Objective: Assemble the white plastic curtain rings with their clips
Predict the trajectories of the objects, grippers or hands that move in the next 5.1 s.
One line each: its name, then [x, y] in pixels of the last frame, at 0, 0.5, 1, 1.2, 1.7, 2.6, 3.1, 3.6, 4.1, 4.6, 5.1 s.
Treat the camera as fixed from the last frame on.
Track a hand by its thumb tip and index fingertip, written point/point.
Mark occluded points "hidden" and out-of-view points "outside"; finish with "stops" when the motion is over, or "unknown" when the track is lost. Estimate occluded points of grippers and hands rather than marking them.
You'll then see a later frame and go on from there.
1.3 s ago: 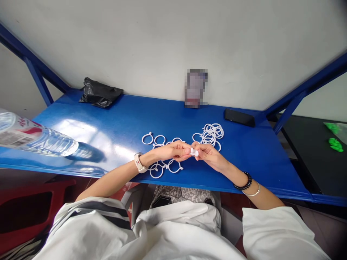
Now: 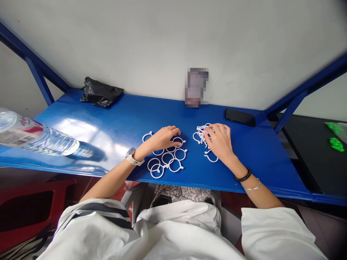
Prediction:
white plastic curtain rings: [178, 142] [178, 142] [178, 142] [178, 143] [187, 143] [191, 146] [192, 148] [196, 150] [207, 134] hidden hidden
white plastic curtain rings: [180, 154] [180, 154] [180, 154] [180, 154] [180, 154] [180, 154] [180, 154] [180, 154] [180, 154] [182, 146] [181, 153]
left hand: [181, 143]/[179, 137] [170, 143]/[170, 144] [180, 138]/[180, 140] [180, 138]/[182, 137] [184, 138]/[184, 141] [193, 146]/[186, 152] [191, 147]/[186, 158] [188, 148]/[178, 156] [187, 145]/[185, 143] [184, 142]/[182, 142] [186, 148]/[185, 148]
right hand: [205, 132]/[202, 130] [202, 134]/[199, 132] [200, 136]/[197, 135] [199, 136]/[196, 136] [185, 148]/[190, 144] [189, 148]/[191, 149] [193, 150]/[193, 156] [202, 146]/[201, 154] [206, 133]/[205, 135] [187, 157]/[188, 153] [190, 149]/[186, 151]

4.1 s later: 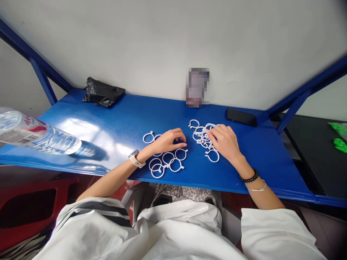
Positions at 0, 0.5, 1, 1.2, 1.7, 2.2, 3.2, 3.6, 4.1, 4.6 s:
white plastic curtain rings: [181, 154] [183, 145] [182, 153] [184, 151] [187, 149] [189, 147] [194, 152] [194, 144] [209, 134] hidden
left hand: [188, 145]/[186, 143] [184, 142]/[182, 142] [187, 148]/[186, 147] [189, 146]/[187, 148] [190, 146]/[185, 145] [191, 148]/[188, 144] [190, 149]/[183, 158] [189, 139]/[191, 146] [157, 142]/[158, 126] [164, 140]/[167, 132]
right hand: [207, 133]/[206, 135] [187, 157]/[189, 153] [191, 149]/[187, 150] [196, 144]/[189, 146] [192, 145]/[190, 141] [192, 146]/[189, 147] [199, 150]/[199, 158] [202, 141]/[200, 149] [208, 132]/[208, 128] [168, 187]/[157, 175]

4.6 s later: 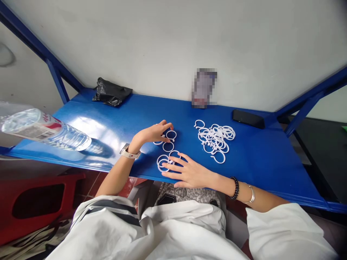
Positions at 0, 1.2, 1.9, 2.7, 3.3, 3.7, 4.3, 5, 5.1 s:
white plastic curtain rings: [175, 155] [185, 143] [188, 144] [194, 144] [194, 149] [194, 151] [196, 151] [204, 160] [204, 149]
white plastic curtain ring: [171, 134] hidden [184, 129] stops
white plastic curtain ring: [158, 139] hidden hidden hidden [180, 136] stops
white plastic curtain ring: [164, 165] hidden [191, 148] stops
white plastic curtain ring: [163, 161] [179, 148] stops
left hand: [170, 140]/[173, 132] [184, 142]/[188, 136] [190, 139]/[188, 137] [194, 143]/[191, 139] [198, 150]/[194, 155] [198, 152]/[193, 159] [195, 148]/[184, 155] [192, 156]/[181, 164] [193, 150]/[187, 161]
right hand: [174, 186]/[163, 174] [191, 153]/[188, 151] [198, 149]/[191, 152] [194, 145]/[192, 142] [196, 145]/[195, 151] [197, 148]/[196, 154] [199, 149]/[199, 157] [214, 156]/[211, 164] [212, 151]/[210, 159]

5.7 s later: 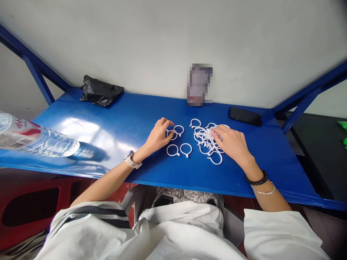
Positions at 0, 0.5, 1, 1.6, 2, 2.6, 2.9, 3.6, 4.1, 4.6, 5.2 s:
white plastic curtain ring: [178, 130] [178, 130] [179, 136] [187, 144] [188, 142] [191, 145] [196, 148] [193, 147] [191, 152] [192, 156] [195, 146]
white plastic curtain ring: [172, 134] [175, 138] [178, 144] [186, 144] [187, 143] [189, 145] [194, 148] [192, 148] [191, 153] [191, 156] [193, 146]
left hand: [172, 131]/[173, 127] [173, 133]/[172, 135] [177, 138]/[179, 142] [190, 145]/[187, 143] [190, 146]/[188, 139] [190, 149]/[186, 144] [192, 149]/[191, 147] [193, 151]/[185, 146] [192, 151]/[184, 146] [193, 158]/[186, 161] [186, 143]/[189, 149]
right hand: [212, 131]/[212, 132] [209, 131]/[208, 133] [194, 143]/[192, 143] [190, 144]/[193, 150] [195, 142]/[196, 148] [194, 142]/[187, 141] [196, 141]/[187, 138] [195, 140]/[187, 142] [191, 151]/[190, 153] [191, 155]/[194, 163] [200, 145]/[197, 155]

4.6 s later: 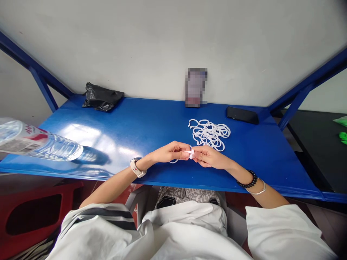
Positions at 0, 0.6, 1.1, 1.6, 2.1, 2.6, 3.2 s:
white plastic curtain ring: [191, 153] [194, 143] [197, 136] hidden hidden hidden hidden
white plastic curtain ring: [191, 154] [193, 145] [197, 140] hidden hidden hidden hidden
white plastic curtain ring: [187, 150] [187, 150] [187, 150] [184, 152] [189, 148] [191, 153] [197, 136]
white plastic curtain ring: [173, 159] [173, 159] [175, 156] [183, 142] [188, 148] [190, 152] [185, 137]
left hand: [193, 155]/[186, 160] [186, 142]/[189, 148] [182, 165]/[174, 159] [184, 146]/[183, 147] [191, 154]/[187, 159] [190, 155]/[183, 161] [185, 141]/[183, 145]
right hand: [191, 153]/[194, 161] [199, 143]/[197, 153] [197, 141]/[192, 137] [189, 154]/[188, 155] [193, 147]/[191, 146] [195, 150]/[193, 159] [201, 137]/[195, 135]

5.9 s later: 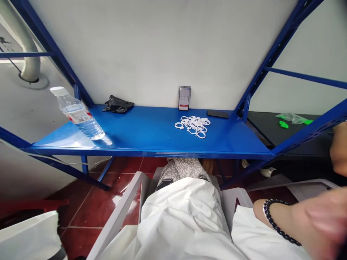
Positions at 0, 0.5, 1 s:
white plastic curtain ring: [201, 135] [200, 134] [190, 140]

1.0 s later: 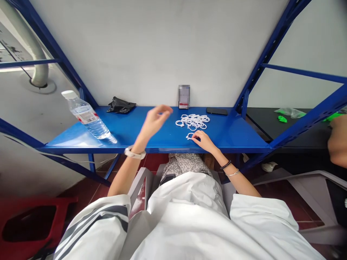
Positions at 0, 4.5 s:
left hand: [172, 114]/[174, 113] [185, 135]/[185, 138]
right hand: [192, 138]/[193, 140] [204, 130]/[199, 124]

